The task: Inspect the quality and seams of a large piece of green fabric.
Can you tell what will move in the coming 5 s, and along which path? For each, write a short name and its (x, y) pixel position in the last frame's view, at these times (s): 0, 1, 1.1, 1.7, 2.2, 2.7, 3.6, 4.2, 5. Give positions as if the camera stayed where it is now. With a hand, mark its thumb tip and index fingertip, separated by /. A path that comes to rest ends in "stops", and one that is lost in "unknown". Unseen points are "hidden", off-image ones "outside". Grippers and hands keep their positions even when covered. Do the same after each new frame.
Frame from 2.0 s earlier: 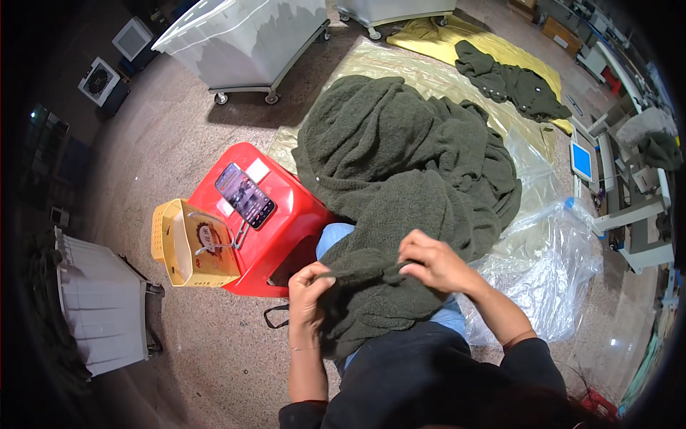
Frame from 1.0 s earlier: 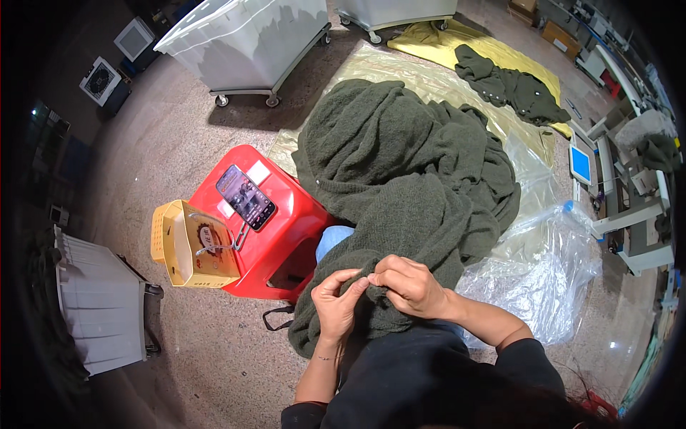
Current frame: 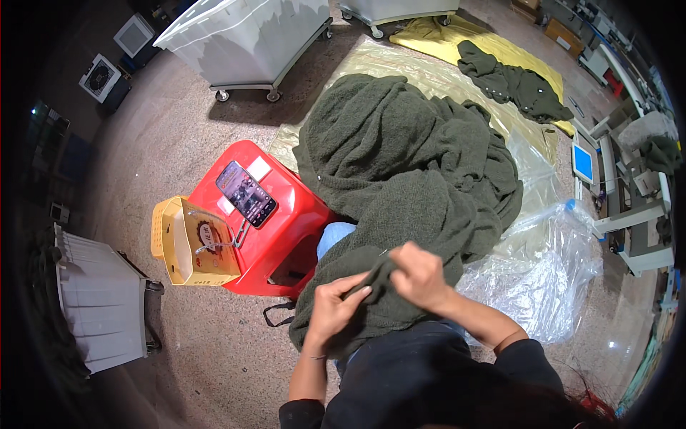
dark green knit garment: (391, 247) (393, 236) (394, 236) (393, 253) (395, 246) (395, 241) (384, 264) (535, 16) (518, 83)
dark green knit garment: hidden hidden hidden hidden hidden hidden hidden (451, 213) (413, 203)
left hand: (366, 289)/(366, 276) (365, 274)/(360, 269) (363, 274)/(359, 270) (327, 279)/(328, 270) (358, 272)/(359, 265) (368, 284)/(366, 278) (360, 330)/(373, 317) (330, 282)/(335, 278) (363, 205)/(344, 202)
right hand: (401, 267)/(396, 256) (365, 268)/(376, 269) (364, 269)/(375, 268) (435, 248)/(423, 239) (397, 285)/(390, 279) (392, 284)/(379, 272) (410, 339)/(385, 337) (575, 11)/(582, 7) (469, 238)/(463, 225)

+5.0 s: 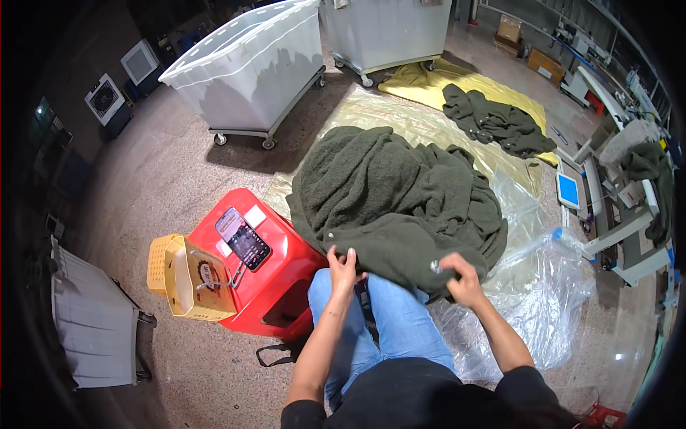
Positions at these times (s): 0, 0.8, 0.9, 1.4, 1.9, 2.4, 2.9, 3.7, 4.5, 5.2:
dark green knit garment: (397, 249) (432, 255) (434, 258) (463, 295) (473, 325) (386, 333) (383, 334) (389, 327) (365, 338) (381, 321)
left hand: (351, 252)/(334, 249) (390, 251)/(382, 248) (406, 248)/(403, 251) (444, 282)/(461, 259) (331, 347)/(326, 329) (288, 348)/(286, 344) (284, 359)/(284, 357) (344, 334)/(343, 324) (324, 328)/(322, 320) (341, 321)/(332, 316)
right hand: (450, 277)/(444, 266) (481, 245)/(485, 231) (442, 270)/(450, 247) (474, 300)/(476, 286) (599, 296)/(601, 287) (416, 273)/(419, 273) (423, 287)/(420, 278) (367, 337)/(355, 333) (362, 311)/(350, 302) (352, 339)/(347, 331)

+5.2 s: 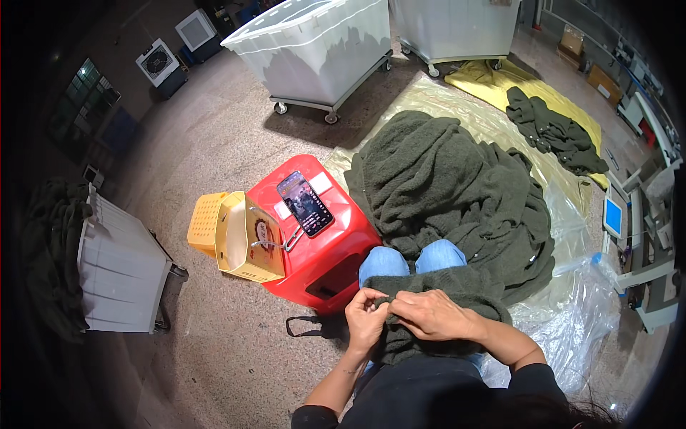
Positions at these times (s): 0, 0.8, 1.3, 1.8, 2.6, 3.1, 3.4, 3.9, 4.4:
dark green knit garment: (434, 306) (435, 308) (442, 305) (437, 308) (433, 304) (436, 303) (435, 307) (428, 316) (433, 325)
left hand: (392, 300)/(385, 294) (374, 283)/(375, 276) (395, 306)/(398, 299) (402, 313)/(399, 305) (403, 315)/(402, 309) (397, 308)/(397, 300) (396, 311)/(401, 305) (395, 306)/(396, 294) (394, 299)/(397, 297)
right hand: (402, 319)/(401, 310) (405, 322)/(397, 311) (416, 319)/(415, 310) (422, 313)/(421, 305) (416, 320)/(426, 316) (414, 311)/(416, 304) (418, 315)/(416, 305) (441, 292)/(439, 282) (409, 295)/(407, 288)

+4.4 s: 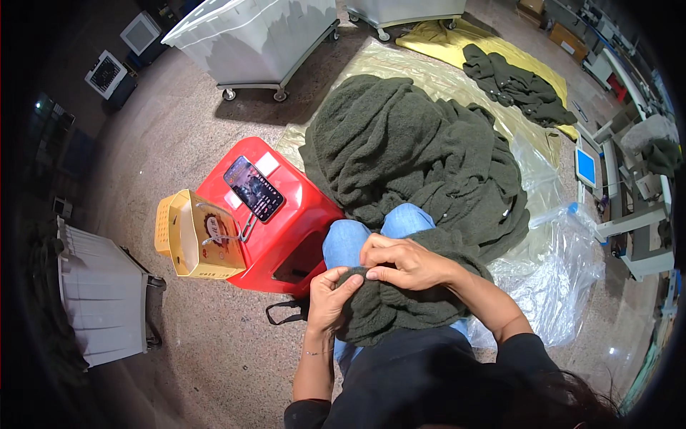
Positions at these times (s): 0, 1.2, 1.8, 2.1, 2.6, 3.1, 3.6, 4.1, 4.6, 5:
dark green knit garment: (405, 298) (410, 296) (396, 291) (407, 284) (419, 271) (416, 274) (419, 270) (409, 299) (406, 295) (404, 295)
left hand: (359, 276)/(362, 273) (364, 273)/(360, 269) (338, 273)/(340, 265) (334, 279)/(344, 270) (367, 274)/(369, 266) (374, 288)/(371, 284) (370, 287)/(369, 277) (360, 285)/(358, 277) (364, 280)/(361, 272) (352, 277)/(348, 272)
right hand: (374, 270)/(370, 263) (367, 270)/(379, 270) (407, 270)/(408, 255) (451, 244)/(439, 233) (393, 287)/(386, 278) (397, 289)/(381, 276) (387, 287)/(388, 275) (377, 277)/(370, 261) (375, 266)/(377, 268) (373, 258)/(376, 264)

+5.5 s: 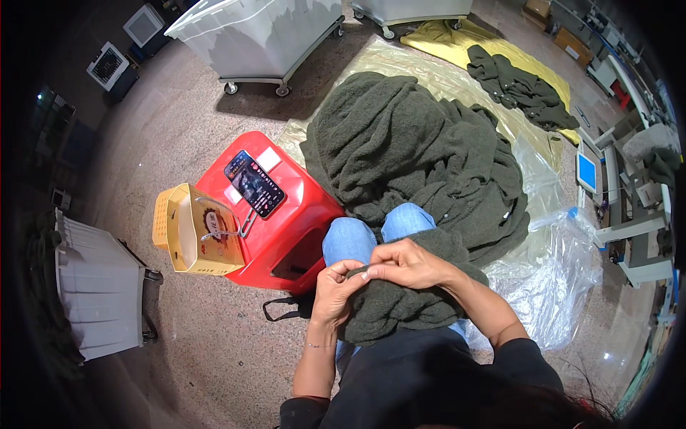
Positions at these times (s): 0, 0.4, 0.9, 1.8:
left hand: (367, 275)/(366, 267) (369, 272)/(370, 266) (364, 267)/(361, 259) (328, 274)/(334, 267)
right hand: (373, 268)/(378, 272) (372, 257)/(375, 263) (369, 267)/(378, 264) (426, 266)/(424, 255)

